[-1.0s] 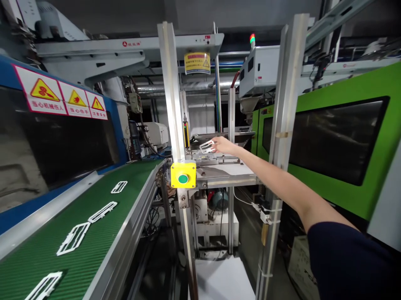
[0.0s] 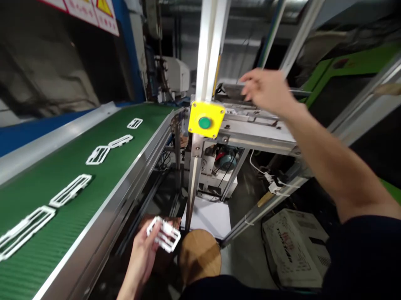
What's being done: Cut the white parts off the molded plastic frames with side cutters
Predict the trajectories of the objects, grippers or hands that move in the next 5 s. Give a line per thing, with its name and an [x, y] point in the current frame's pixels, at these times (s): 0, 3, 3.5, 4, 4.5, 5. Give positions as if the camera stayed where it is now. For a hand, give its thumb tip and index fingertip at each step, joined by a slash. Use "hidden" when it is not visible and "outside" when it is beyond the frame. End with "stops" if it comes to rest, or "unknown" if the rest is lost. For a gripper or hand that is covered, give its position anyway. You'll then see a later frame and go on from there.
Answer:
white molded plastic frame: [164, 234] [227, 112] hidden hidden hidden hidden
right hand: [245, 92]/[233, 88] [230, 98]/[223, 96] unknown

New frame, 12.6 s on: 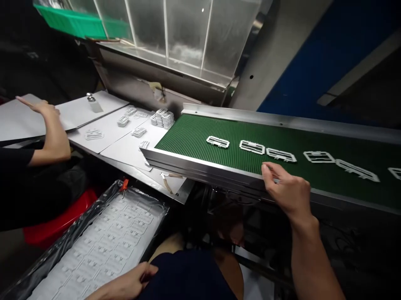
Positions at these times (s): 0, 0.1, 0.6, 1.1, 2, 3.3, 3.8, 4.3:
side cutters with tan handles: [166, 181] [166, 181] [166, 181] [169, 185] [203, 213] [231, 231] [248, 238] [271, 247]
left hand: [160, 288]/[151, 293] [157, 260]/[149, 266] [175, 222]/[176, 222] [171, 187]/[169, 191] [155, 183]/[153, 188] [220, 147]/[220, 140] unknown
right hand: [267, 170]/[267, 164] [268, 170]/[269, 164] [267, 170]/[267, 163] [270, 189]/[269, 179] [209, 217]/[200, 211] [220, 230]/[218, 227] unknown

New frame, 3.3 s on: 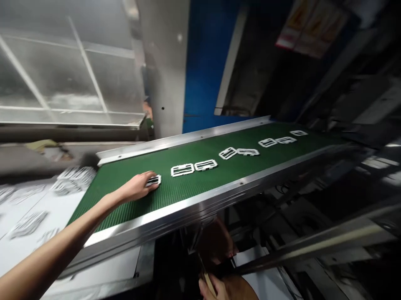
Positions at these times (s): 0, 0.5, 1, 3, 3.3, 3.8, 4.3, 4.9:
side cutters with tan handles: [207, 279] [222, 275] [240, 270] [231, 290] [231, 285] [230, 274] [231, 263] [233, 267]
white molded plastic frame: [151, 181] hidden hidden outside outside outside [204, 293] [206, 294]

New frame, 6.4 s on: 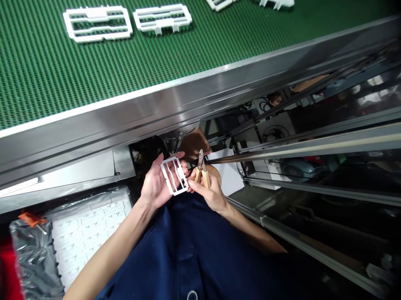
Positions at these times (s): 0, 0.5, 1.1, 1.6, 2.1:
side cutters with tan handles: [201, 169] [203, 173] [199, 178] [161, 215] [203, 168]
white molded plastic frame: [175, 176] [176, 179] [172, 185] [164, 185] [158, 188]
left hand: [165, 156]/[184, 154] [154, 163]/[174, 166] [161, 180]/[166, 174] [162, 175]/[173, 170] [144, 172]/[164, 169]
right hand: [191, 183]/[192, 180] [189, 187]/[193, 185] [186, 193]/[190, 193] [167, 214]/[162, 208] [191, 178]/[194, 172]

